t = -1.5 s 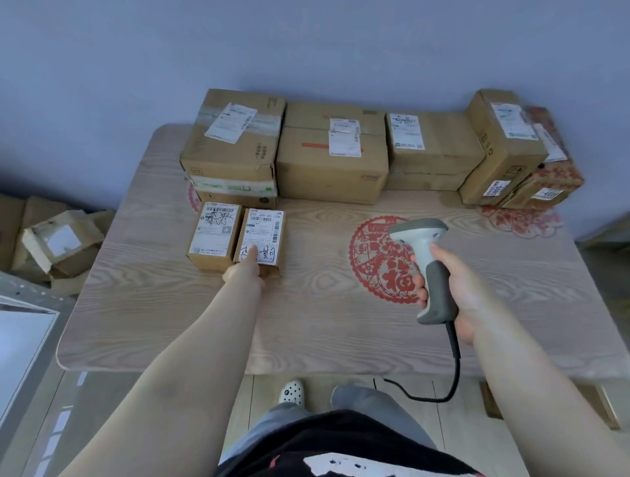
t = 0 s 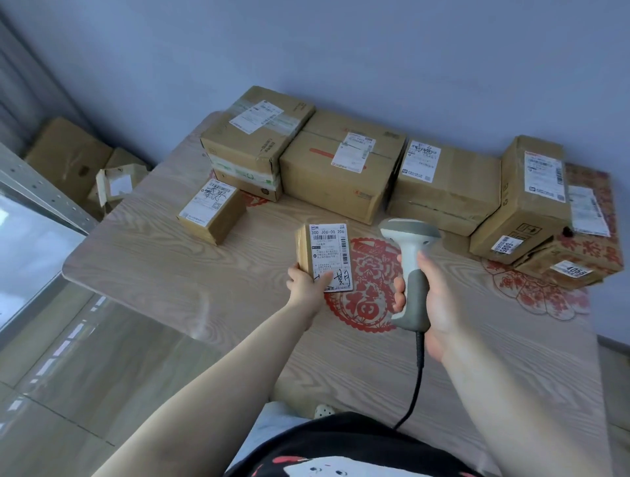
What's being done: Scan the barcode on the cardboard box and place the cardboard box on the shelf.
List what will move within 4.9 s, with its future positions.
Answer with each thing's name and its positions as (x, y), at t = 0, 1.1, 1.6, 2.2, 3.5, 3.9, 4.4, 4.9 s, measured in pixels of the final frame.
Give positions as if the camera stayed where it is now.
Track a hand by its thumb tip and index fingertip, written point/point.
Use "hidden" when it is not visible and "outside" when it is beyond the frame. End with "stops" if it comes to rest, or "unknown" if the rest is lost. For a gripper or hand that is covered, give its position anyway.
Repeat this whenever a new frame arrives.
grey handheld barcode scanner: (412, 270) (375, 278) (293, 311) outside outside hidden hidden outside
small cardboard box with white label: (326, 257) (322, 251) (213, 284) outside hidden hidden outside outside
left hand: (329, 271)/(301, 267) (327, 267)/(298, 263) (210, 310)/(193, 316) outside unknown
right hand: (412, 251)/(394, 272) (374, 256)/(361, 276) (285, 292)/(277, 305) outside outside unknown

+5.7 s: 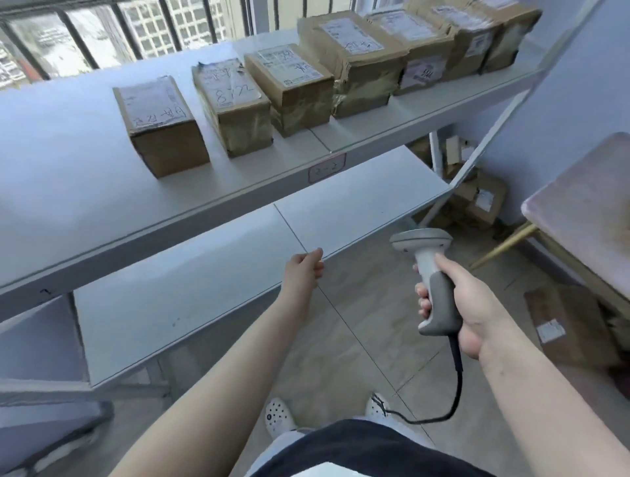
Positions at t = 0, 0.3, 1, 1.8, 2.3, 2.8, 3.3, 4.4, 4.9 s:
grey handheld barcode scanner: (431, 277) (570, 312) outside outside outside outside outside outside outside
left hand: (319, 252)/(319, 259) (419, 261)/(416, 267) outside outside outside outside outside outside outside
right hand: (431, 252)/(411, 268) (576, 288)/(547, 300) outside outside outside outside outside outside outside

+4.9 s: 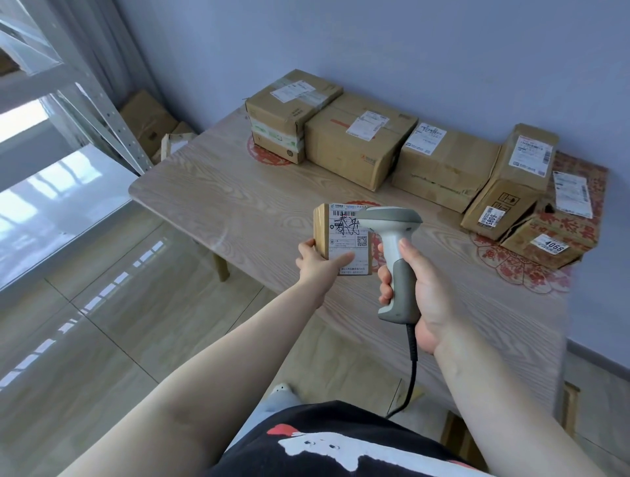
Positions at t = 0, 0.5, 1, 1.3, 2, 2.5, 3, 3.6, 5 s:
grey handheld barcode scanner: (396, 260) (376, 268) (237, 275) (118, 288) outside outside outside outside outside
small cardboard box with white label: (343, 239) (302, 245) (153, 292) (20, 337) outside outside outside outside outside
left hand: (351, 254)/(317, 242) (312, 255)/(280, 251) (158, 304)/(135, 307) (18, 348)/outside outside outside outside outside outside
right hand: (396, 239)/(382, 259) (374, 246)/(361, 268) (228, 258)/(223, 275) (104, 273)/(105, 290) outside outside outside outside outside

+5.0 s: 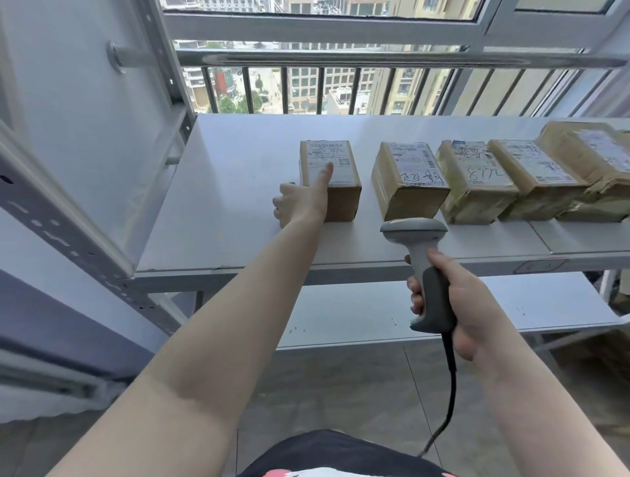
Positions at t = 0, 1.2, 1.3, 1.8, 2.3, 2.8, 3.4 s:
grey handheld barcode scanner: (425, 270) outside outside hidden hidden hidden hidden
small cardboard box with white label: (331, 177) (380, 207) hidden hidden hidden hidden hidden
left hand: (325, 160)/(295, 187) (564, 365)/(562, 372) outside outside outside outside unknown
right hand: (426, 246)/(405, 261) outside outside unknown

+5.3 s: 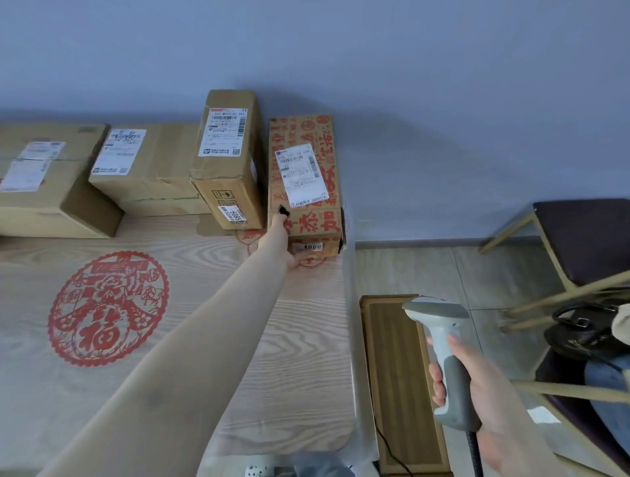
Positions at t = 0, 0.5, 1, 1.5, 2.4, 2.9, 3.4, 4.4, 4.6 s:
grey handheld barcode scanner: (448, 356) (413, 365) (382, 421) (378, 457) (334, 445) (284, 459) outside outside outside
cardboard box with red printed characters: (305, 185) (284, 303) (286, 312) (300, 339) (257, 370) (251, 381) (199, 385) (147, 358) (150, 353)
left hand: (290, 211)/(291, 226) (257, 355)/(256, 366) (268, 353)/(256, 345) (297, 409)/(268, 359) (232, 431)/(226, 408) (233, 472)/(212, 437) (164, 476)/(195, 451) outside/(110, 404) outside/(114, 402)
right hand: (441, 331)/(420, 344) (409, 341)/(389, 347) (373, 394)/(357, 394) (371, 428)/(350, 431) (327, 417)/(306, 418) (270, 432)/(260, 436) (276, 451)/(259, 447) outside outside

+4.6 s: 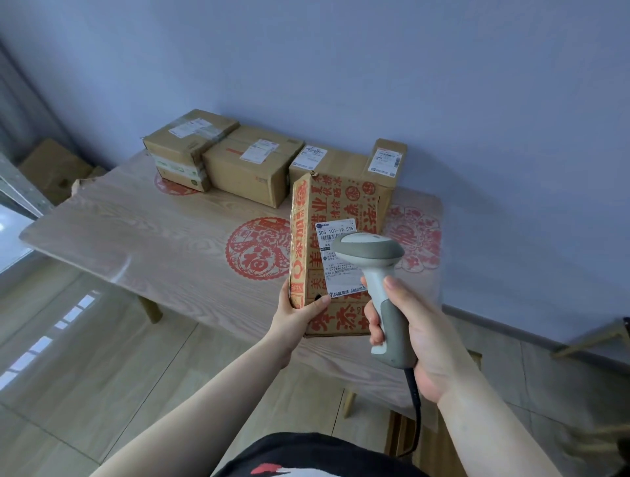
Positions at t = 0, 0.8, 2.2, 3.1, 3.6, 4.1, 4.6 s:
grey handheld barcode scanner: (381, 294) (397, 302) (19, 408) outside outside outside outside
cardboard box with red printed characters: (335, 255) (331, 255) outside outside outside outside outside
left hand: (333, 299)/(301, 277) (336, 301)/(299, 281) outside outside outside outside outside
right hand: (378, 274)/(365, 291) (398, 285)/(374, 296) outside/(8, 422) outside outside outside outside

